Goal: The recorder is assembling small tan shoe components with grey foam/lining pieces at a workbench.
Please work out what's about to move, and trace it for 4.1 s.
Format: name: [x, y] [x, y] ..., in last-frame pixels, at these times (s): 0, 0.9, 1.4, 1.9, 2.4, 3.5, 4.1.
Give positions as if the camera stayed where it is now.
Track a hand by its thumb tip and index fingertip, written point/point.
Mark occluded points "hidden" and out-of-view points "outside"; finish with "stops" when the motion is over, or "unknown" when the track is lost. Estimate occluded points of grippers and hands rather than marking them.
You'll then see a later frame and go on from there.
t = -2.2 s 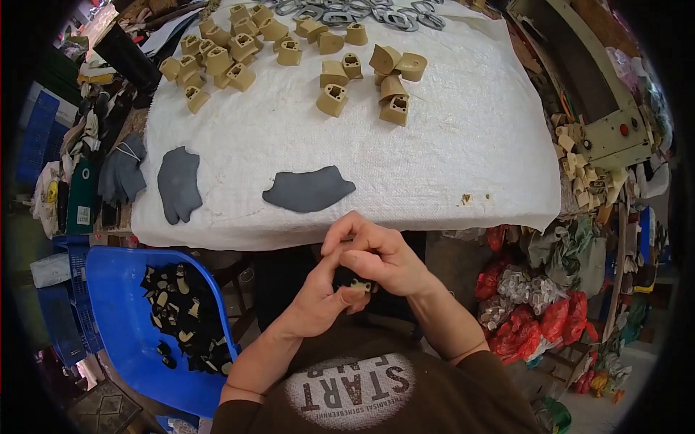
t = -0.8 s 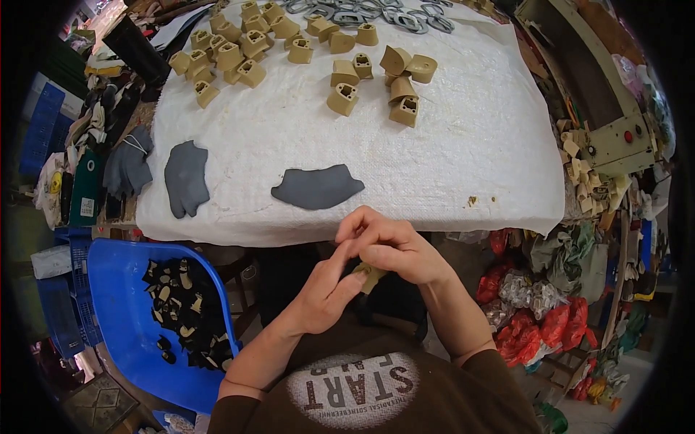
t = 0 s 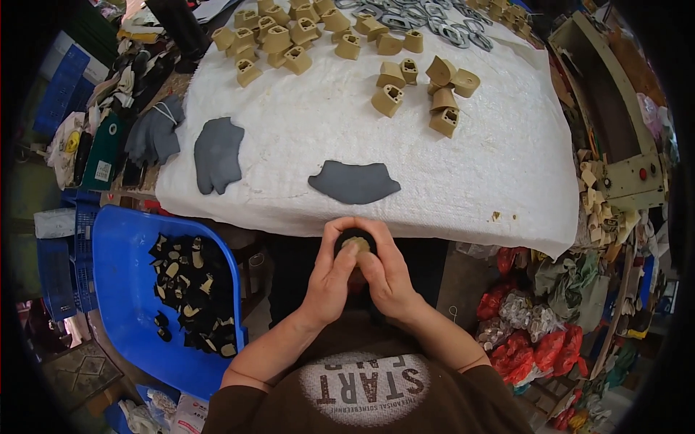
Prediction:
tan plastic heel block: [443, 122] [443, 122] [443, 122] [443, 122] [449, 137] [438, 228] [394, 264]
tan plastic heel block: [443, 100] [443, 100] [443, 100] [443, 100] [442, 118] [458, 140] [458, 140]
grey lining piece: [354, 182] [345, 177] [384, 140] [352, 194] [358, 206] [355, 226] [357, 237]
left hand: [347, 243]/[358, 226] [258, 227]/[258, 215] [343, 220]/[352, 197] [340, 198]/[363, 198] [338, 208]/[362, 213] [334, 228]/[355, 204] [353, 249]/[379, 222]
right hand: [361, 254]/[359, 218] [360, 184]/[363, 179] [402, 147]/[397, 150] [407, 173]/[424, 152] [452, 142]/[458, 124] [421, 246]/[449, 202] [377, 287]/[408, 248]

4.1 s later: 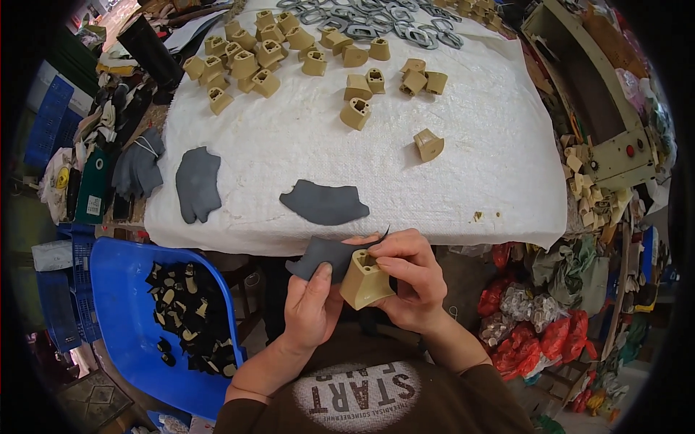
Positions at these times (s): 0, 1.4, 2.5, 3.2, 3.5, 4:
tan plastic heel block: [365, 280] [377, 261] [376, 277] [348, 264] [357, 268] [346, 252]
grey lining piece: [329, 256] [358, 264] [358, 271] [368, 251] [369, 259] [345, 265]
left hand: [327, 267]/[352, 238] [333, 253]/[346, 229] [377, 294]/[365, 287] [345, 274]/[348, 245] [357, 281]/[358, 251] [357, 267]/[346, 241]
right hand: [355, 301]/[379, 263] [370, 281]/[379, 249] [365, 305]/[368, 270] [379, 291]/[386, 251] [378, 266]/[378, 263] [365, 285]/[363, 253]

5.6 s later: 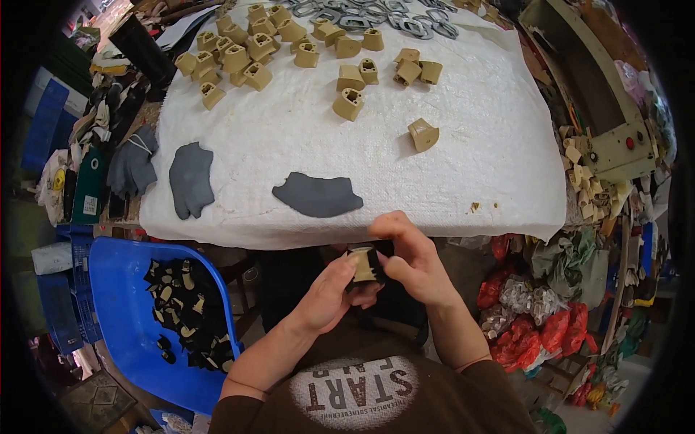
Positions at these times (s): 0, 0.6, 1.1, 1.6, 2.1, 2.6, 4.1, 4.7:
tan plastic heel block: [363, 266] [376, 266] [356, 266] [378, 287] [360, 267] [361, 252] [362, 269] [338, 262]
grey lining piece: [376, 265] [358, 267] [348, 260] [368, 280] [359, 255] [347, 248] [357, 253] [335, 244]
left hand: [348, 258]/[380, 256] [351, 274]/[371, 239] [353, 270]/[364, 243] [377, 299]/[384, 254] [347, 253]/[367, 238] [362, 267]/[351, 218] [361, 265]/[369, 245] [322, 256]/[333, 234]
right hand: [373, 270]/[369, 244] [370, 301]/[356, 249] [362, 276]/[344, 249] [363, 258]/[372, 270] [376, 258]/[349, 243] [382, 250]/[368, 224] [363, 260]/[343, 247] [352, 256]/[337, 231]

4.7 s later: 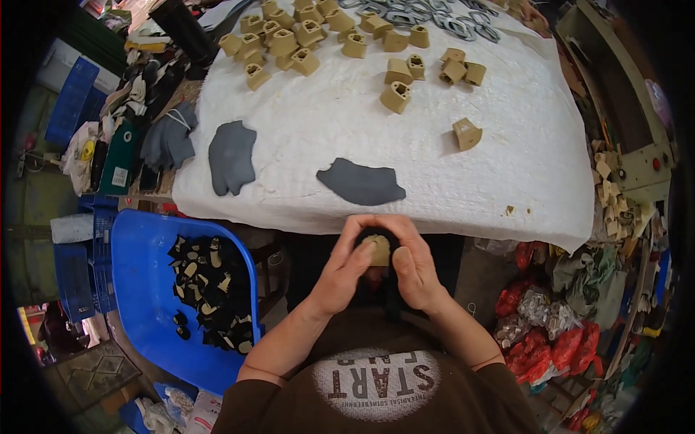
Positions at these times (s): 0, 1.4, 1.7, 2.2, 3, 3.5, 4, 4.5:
tan plastic heel block: [467, 135] [467, 135] [467, 135] [467, 135] [463, 158] [401, 251] [398, 248] [398, 238]
grey lining piece: [362, 182] [352, 174] [354, 174] [402, 159] [367, 203] [365, 222] [360, 228] [380, 232]
left hand: [363, 242]/[374, 223] [363, 208]/[363, 190] [357, 215]/[359, 195] [372, 227]/[371, 187] [344, 202]/[368, 185] [359, 234]/[387, 208] [361, 242]/[384, 212] [368, 234]/[386, 215]
right hand: [392, 245]/[380, 220] [378, 181]/[377, 179] [376, 182]/[376, 179] [427, 179]/[426, 173] [455, 177]/[469, 145] [389, 274]/[418, 234] [389, 260]/[416, 231] [400, 255]/[407, 230]

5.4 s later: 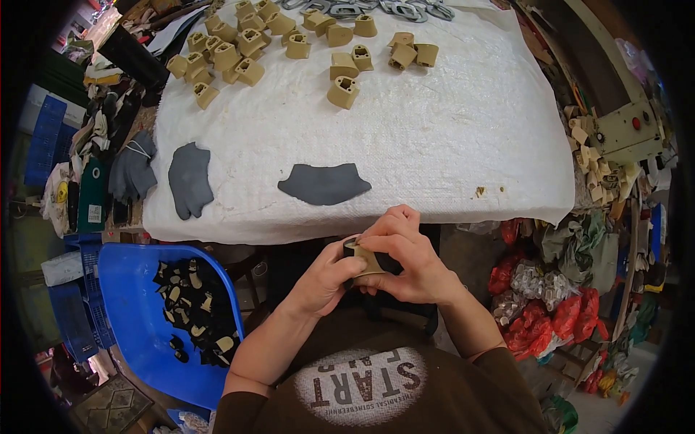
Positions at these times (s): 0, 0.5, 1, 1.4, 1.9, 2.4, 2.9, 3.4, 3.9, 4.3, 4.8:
tan plastic heel block: [363, 260] [375, 250] [378, 253] [346, 244] [353, 254] [339, 238] [370, 265] [357, 258] [363, 254] [379, 257] [362, 258]
grey lining piece: [347, 255] [355, 254] [362, 259] [356, 226] [369, 248] [359, 241] [392, 256] [369, 239] [375, 240] [362, 258] [352, 251]
left hand: [361, 256]/[381, 250] [359, 270]/[353, 255] [355, 275]/[345, 241] [350, 258]/[353, 229] [361, 265]/[353, 242] [339, 247]/[339, 223] [369, 269]/[375, 227] [346, 236]/[382, 241] [353, 234]/[384, 245] [365, 268]/[379, 231] [354, 255]/[365, 238]
right hand: [362, 283]/[365, 251] [365, 273]/[373, 235] [376, 271]/[377, 243] [370, 300]/[369, 235] [374, 251]/[373, 251] [368, 274]/[359, 241] [379, 280]/[365, 226] [376, 262]/[367, 252] [376, 254]/[373, 246] [370, 287]/[360, 239] [370, 269]/[344, 238]

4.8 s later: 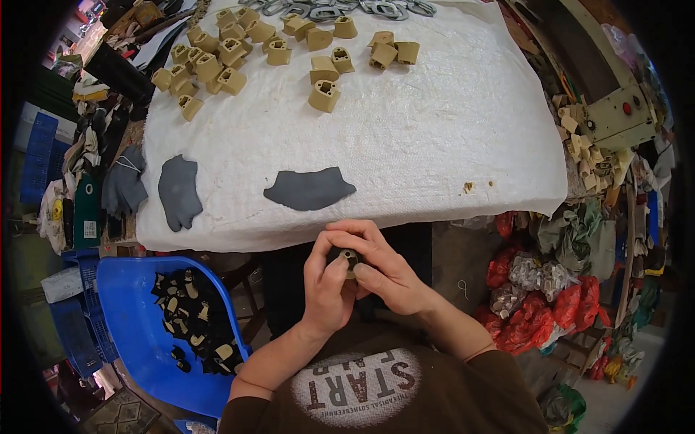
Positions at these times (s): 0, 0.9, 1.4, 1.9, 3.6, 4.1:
tan plastic heel block: [347, 261] [353, 270] [354, 232] [345, 251] hidden hidden
grey lining piece: [338, 255] [344, 261] [344, 222] [345, 236] hidden hidden
left hand: [339, 259]/[351, 241] [351, 275]/[361, 237] [356, 261]/[334, 217] [340, 253]/[341, 219] [179, 322]/[165, 316] [280, 257]/[279, 243]
right hand: [356, 272]/[329, 242] [359, 246]/[331, 254] [364, 240]/[355, 207] [362, 247]/[352, 219] outside [323, 195]/[322, 184]

